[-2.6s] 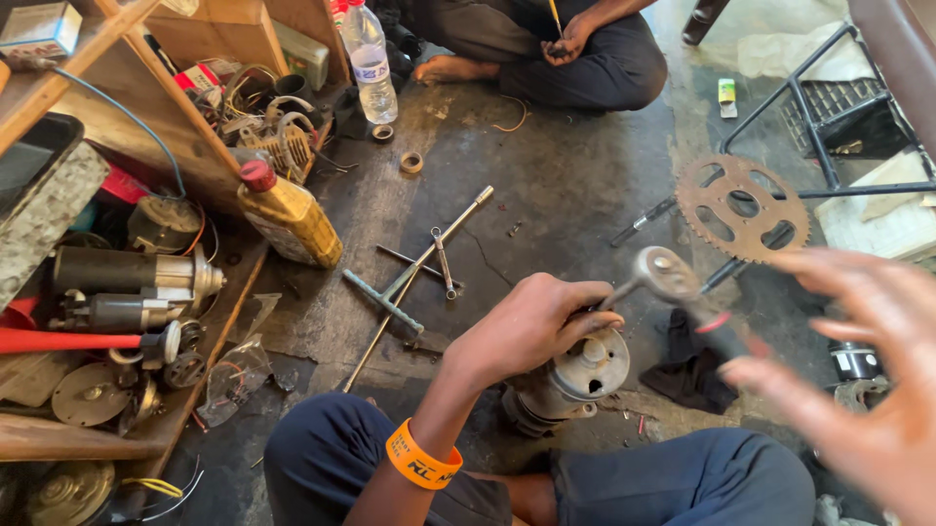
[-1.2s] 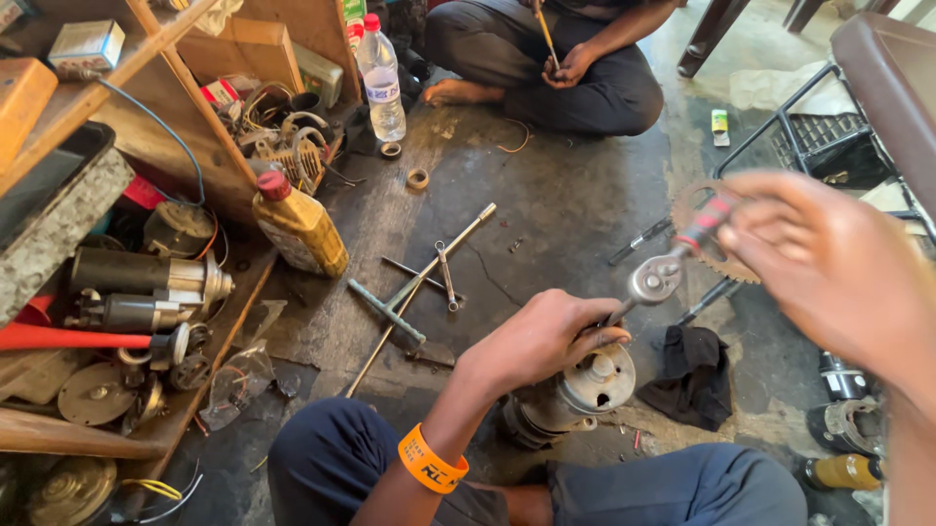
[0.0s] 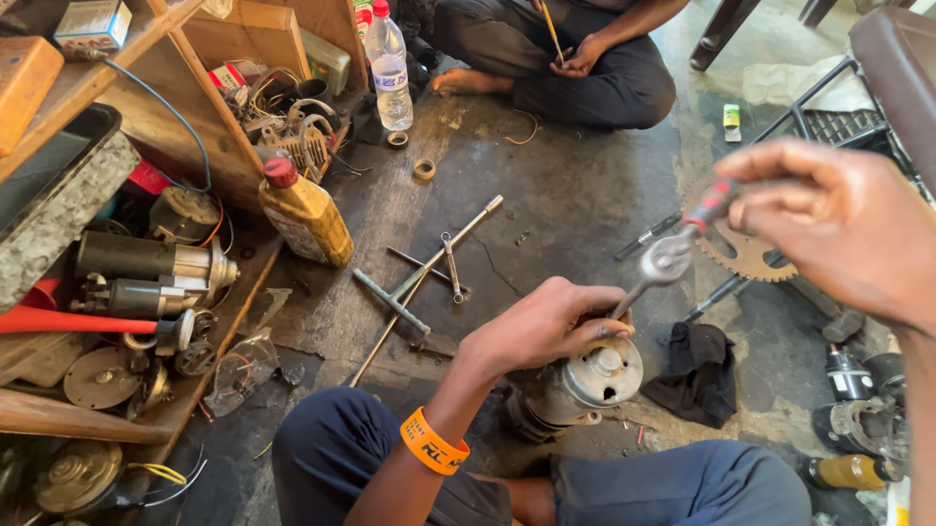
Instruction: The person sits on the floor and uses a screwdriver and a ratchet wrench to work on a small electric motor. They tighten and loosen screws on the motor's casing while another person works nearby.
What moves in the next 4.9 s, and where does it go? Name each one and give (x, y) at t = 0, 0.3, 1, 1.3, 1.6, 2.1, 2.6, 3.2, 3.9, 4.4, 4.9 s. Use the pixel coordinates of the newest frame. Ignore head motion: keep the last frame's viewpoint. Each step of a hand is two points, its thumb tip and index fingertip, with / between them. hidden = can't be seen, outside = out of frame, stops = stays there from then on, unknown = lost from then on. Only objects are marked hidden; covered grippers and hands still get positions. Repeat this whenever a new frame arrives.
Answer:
ratchet wrench with red and black handle: (693, 226) (612, 240) (644, 239) (629, 318) (713, 302) (658, 217) (725, 317) (644, 291) (639, 221) (712, 256) (631, 263)
left hand: (628, 332)/(618, 320) (621, 336)/(625, 325) (655, 317)/(667, 301) (644, 299)/(649, 283) (650, 289)/(650, 275) (668, 312)/(666, 289) (656, 303)/(660, 284) (654, 316)/(657, 298) (655, 310)/(658, 286) (646, 297)/(647, 278) (652, 313)/(648, 290)
right hand: (737, 217)/(725, 175) (610, 197)/(621, 164) (593, 209)/(594, 161) (602, 300)/(613, 285) (710, 362)/(752, 328) (664, 195)/(657, 143) (729, 348)/(753, 275) (662, 239)/(640, 196) (681, 190)/(672, 181) (736, 233)/(734, 233) (676, 219)/(668, 204)

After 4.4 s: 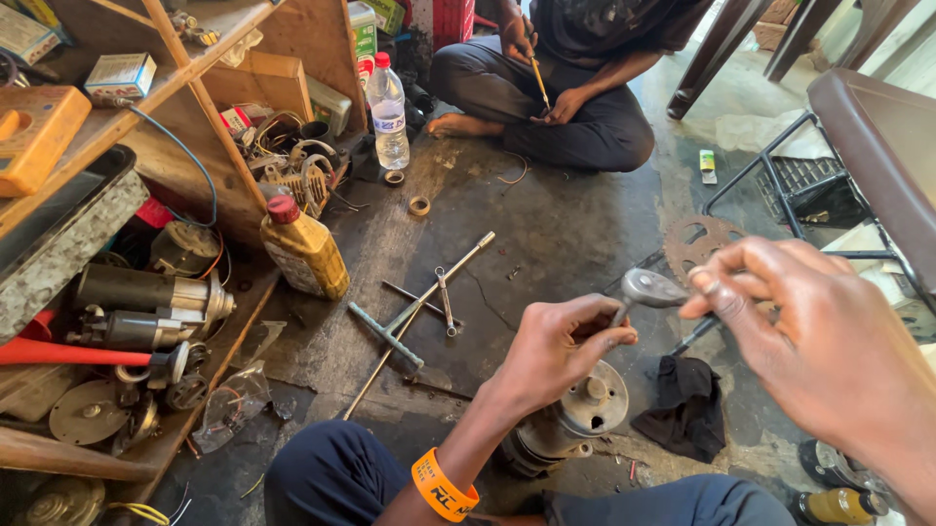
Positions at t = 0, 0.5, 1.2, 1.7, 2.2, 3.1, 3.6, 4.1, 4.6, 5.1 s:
ratchet wrench with red and black handle: (684, 298) (612, 305) (661, 283) (797, 295) (636, 410) (614, 404) (612, 412) (618, 411) (619, 410) (612, 405)
long dark motor bolt: hidden hidden hidden hidden (608, 373) (668, 324) (415, 370) (415, 381) (415, 388) (443, 381)
left hand: (628, 336)/(628, 317) (634, 351)/(630, 329) (643, 363)/(627, 339) (588, 375)/(605, 353) (590, 382)/(597, 367) (647, 305)/(644, 308) (416, 336)/(419, 336) (426, 390)/(434, 390) (443, 406)/(439, 405) (319, 481)/(298, 437)
right hand: (704, 278)/(703, 277) (649, 266)/(642, 250) (664, 276)/(654, 235) (787, 300)/(780, 260) (636, 398)/(628, 395) (608, 410)/(615, 399) (603, 413)/(611, 403) (606, 423)/(610, 405) (606, 421)/(613, 399) (719, 473)/(741, 454)

